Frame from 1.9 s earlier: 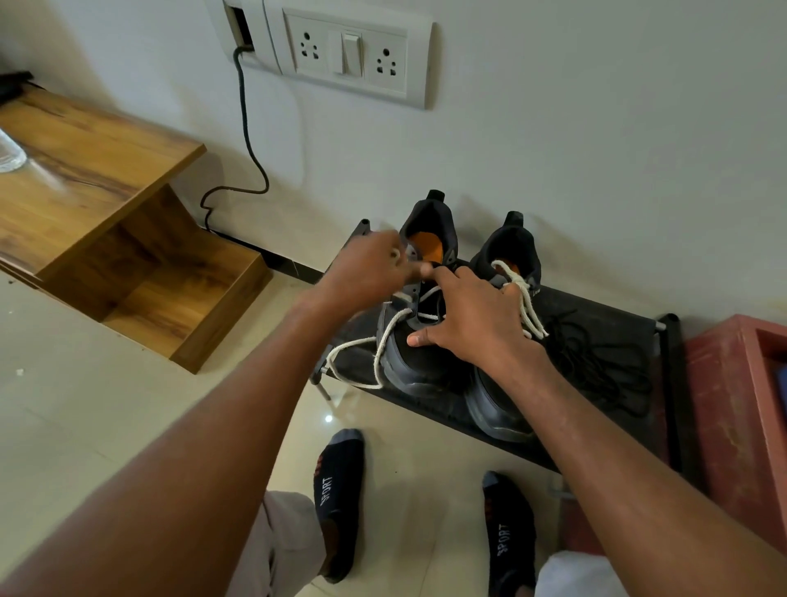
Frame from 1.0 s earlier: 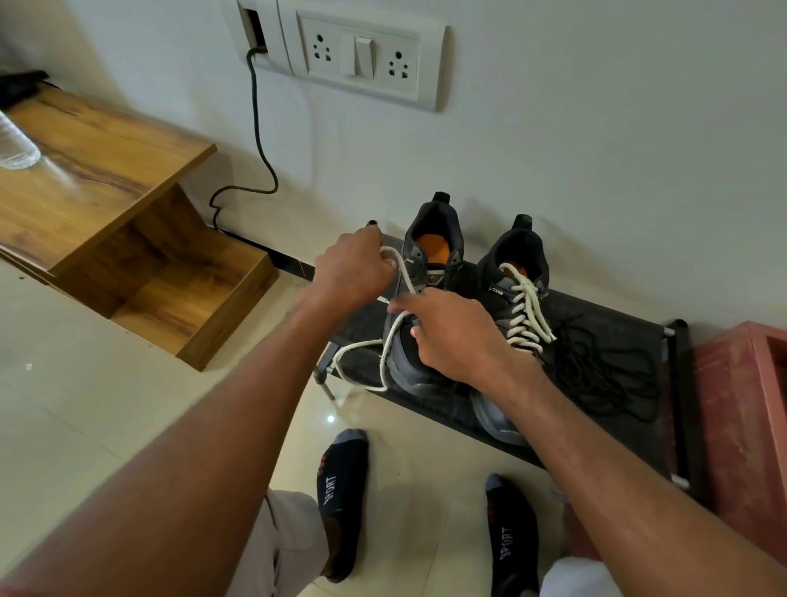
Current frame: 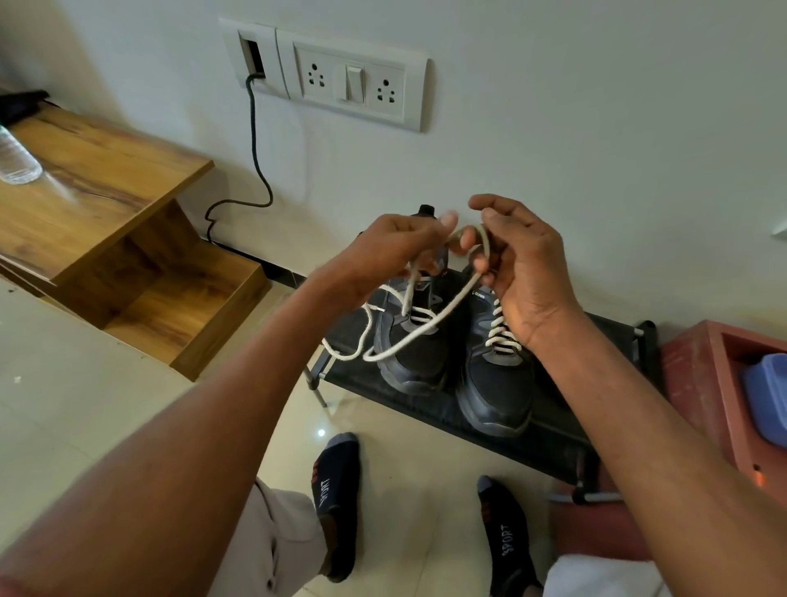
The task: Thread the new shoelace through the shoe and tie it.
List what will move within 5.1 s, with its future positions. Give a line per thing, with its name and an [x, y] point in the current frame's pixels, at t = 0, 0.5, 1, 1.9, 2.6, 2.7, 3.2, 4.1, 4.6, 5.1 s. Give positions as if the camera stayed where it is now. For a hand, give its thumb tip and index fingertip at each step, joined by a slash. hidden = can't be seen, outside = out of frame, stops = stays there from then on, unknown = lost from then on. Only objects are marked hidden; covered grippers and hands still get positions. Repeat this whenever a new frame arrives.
white shoelace: [412, 308] [409, 306] [393, 299] [417, 312] [426, 317] [428, 317] [428, 318] [428, 320] [432, 321] [425, 315]
left hand: [448, 218]/[452, 258] [434, 246]/[430, 242] [388, 270]/[379, 273] [423, 294]/[425, 291] [418, 292]/[428, 290] [417, 293]/[429, 292] [418, 303]/[429, 306] [416, 307]/[421, 311] [424, 303]/[427, 302] [422, 291]/[428, 293]
right hand: [488, 219]/[472, 209] [443, 255]/[434, 263] [456, 278]/[441, 277] [459, 309]/[428, 275] [467, 309]/[434, 284] [467, 309]/[435, 284] [466, 310]/[436, 285] [460, 313]/[432, 279] [462, 314]/[434, 278] [440, 306]/[445, 312]

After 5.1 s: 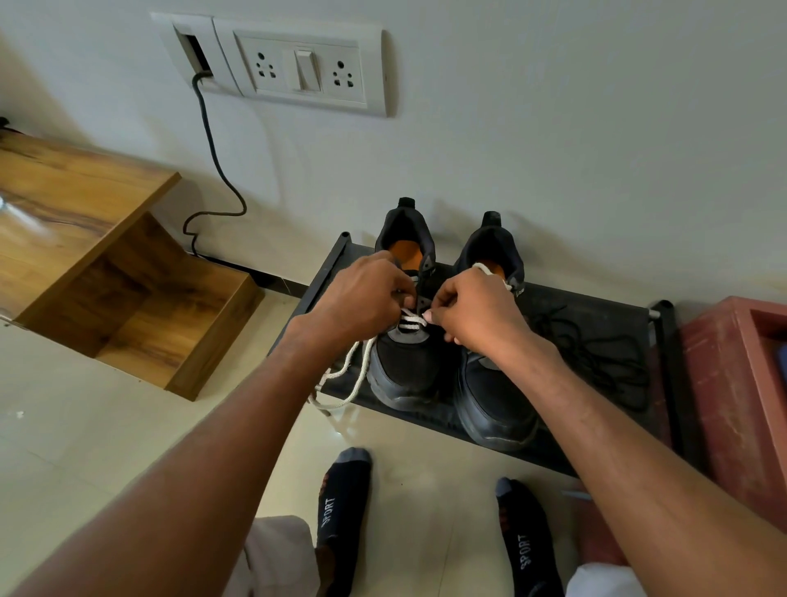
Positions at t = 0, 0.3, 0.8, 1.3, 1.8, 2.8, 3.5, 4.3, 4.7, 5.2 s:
left hand: [406, 294]/[413, 296] [386, 290]/[414, 289] [386, 301]/[415, 294] [376, 297]/[415, 294] [374, 299]/[414, 297] [380, 301]/[407, 300] [375, 311]/[402, 302] [355, 225]/[377, 264] [387, 240]/[381, 244] [398, 224]/[390, 244]
right hand: [427, 309]/[433, 315] [425, 309]/[427, 315] [477, 240]/[471, 255] [440, 292]/[434, 291] [439, 289]/[436, 285] [467, 269]/[459, 266] [473, 280]/[472, 277] [440, 239]/[440, 237] [422, 253]/[413, 251] [450, 253]/[440, 266]

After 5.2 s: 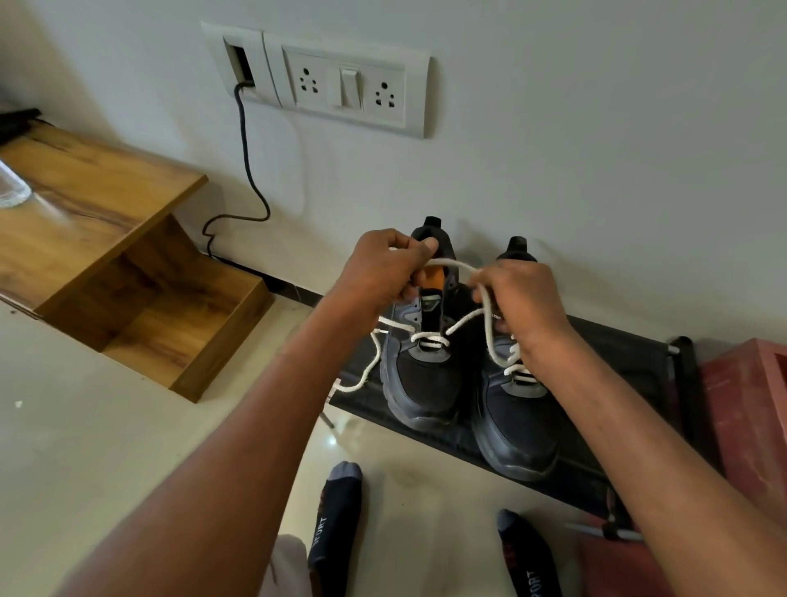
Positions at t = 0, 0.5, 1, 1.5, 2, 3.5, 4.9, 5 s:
white shoelace: [433, 335] [426, 334] [427, 335] [415, 333] [412, 333] [423, 332] [415, 330] [416, 330]
left hand: [430, 244]/[420, 262] [429, 273]/[421, 283] [391, 297]/[436, 284] [383, 307]/[421, 288] [380, 307]/[418, 281] [410, 301]/[399, 311] [407, 289]/[395, 297] [404, 289]/[393, 299]
right hand: [479, 276]/[469, 288] [435, 284]/[433, 279] [439, 301]/[430, 294] [428, 310]/[418, 311] [423, 312]/[412, 307] [407, 342]/[444, 271] stops

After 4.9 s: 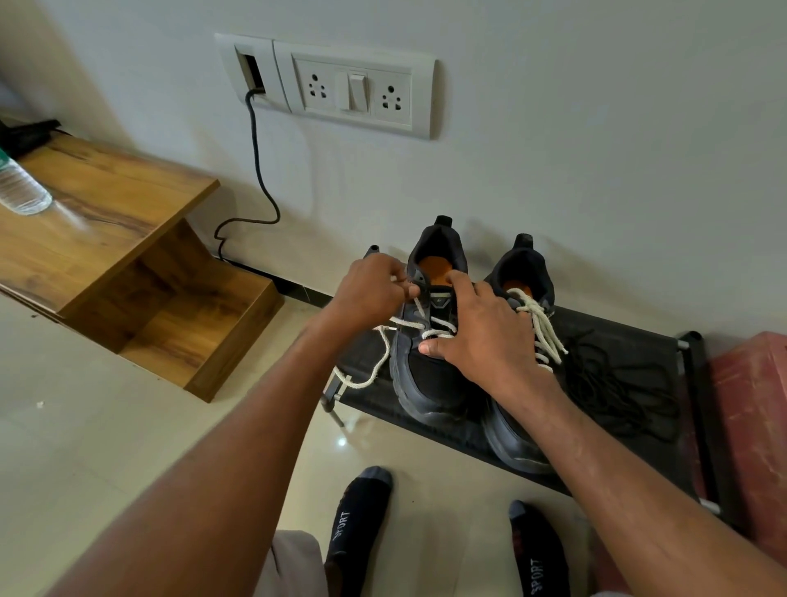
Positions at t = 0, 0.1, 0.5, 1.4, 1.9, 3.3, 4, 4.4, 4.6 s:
white shoelace: [424, 327] [425, 328] [391, 328] [445, 314] [442, 317] [436, 333] [446, 334] stops
left hand: [415, 288]/[404, 296] [413, 288]/[402, 297] [383, 293]/[395, 292] [477, 233]/[478, 251] [458, 281]/[447, 264] [441, 300]/[439, 299] [435, 311]/[448, 312] [446, 310]/[449, 303] [449, 310]/[451, 304]
right hand: [418, 344]/[453, 272] [419, 344]/[454, 274] [397, 328]/[402, 319] [500, 254]/[493, 247] [478, 267]/[477, 270] [481, 319]/[455, 289] stops

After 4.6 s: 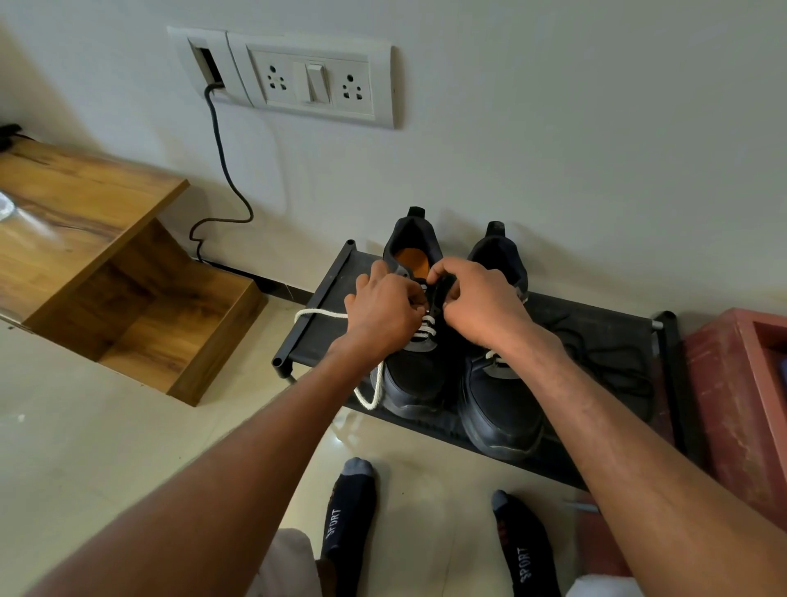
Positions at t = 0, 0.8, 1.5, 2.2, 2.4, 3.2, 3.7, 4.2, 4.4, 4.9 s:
white shoelace: [423, 327] [415, 325] [404, 315] [419, 311] [416, 315] stops
left hand: [423, 302]/[425, 295] [419, 301]/[424, 299] [385, 307]/[410, 294] [391, 305]/[413, 297] [391, 307]/[415, 292] [388, 309]/[413, 301] [383, 228]/[410, 274] [365, 204]/[437, 266] [379, 214]/[406, 264] [403, 245]/[402, 253]
right hand: [453, 308]/[427, 280] [453, 308]/[427, 271] [457, 265]/[448, 274] [528, 223]/[529, 205] [439, 295]/[433, 266] [448, 297]/[447, 295] [410, 264]/[400, 263] [424, 242]/[395, 242] [459, 253]/[441, 248] [429, 272]/[426, 274]

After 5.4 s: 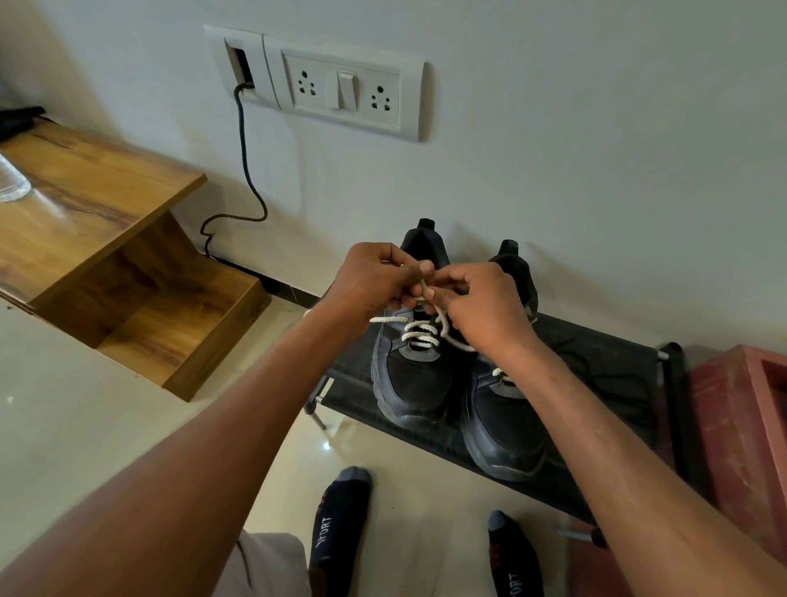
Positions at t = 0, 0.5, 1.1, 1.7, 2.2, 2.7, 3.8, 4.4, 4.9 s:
white shoelace: [424, 324] [419, 327] [413, 325] [410, 328] [411, 326] [410, 318] [406, 314] [387, 306] [398, 315]
left hand: [426, 266]/[416, 278] [388, 297]/[424, 280] [383, 298]/[414, 283] [385, 303]/[414, 279] [410, 305]/[396, 307] [388, 210]/[391, 222] [378, 247]/[379, 250] [365, 231]/[360, 238] [353, 257]/[346, 270]
right hand: [433, 284]/[425, 277] [433, 296]/[421, 290] [425, 298]/[419, 300] [421, 300]/[411, 299] [414, 304]/[405, 301] [405, 333]/[441, 277] [398, 334]/[431, 275] [376, 317]/[381, 310] [401, 330]/[406, 308]

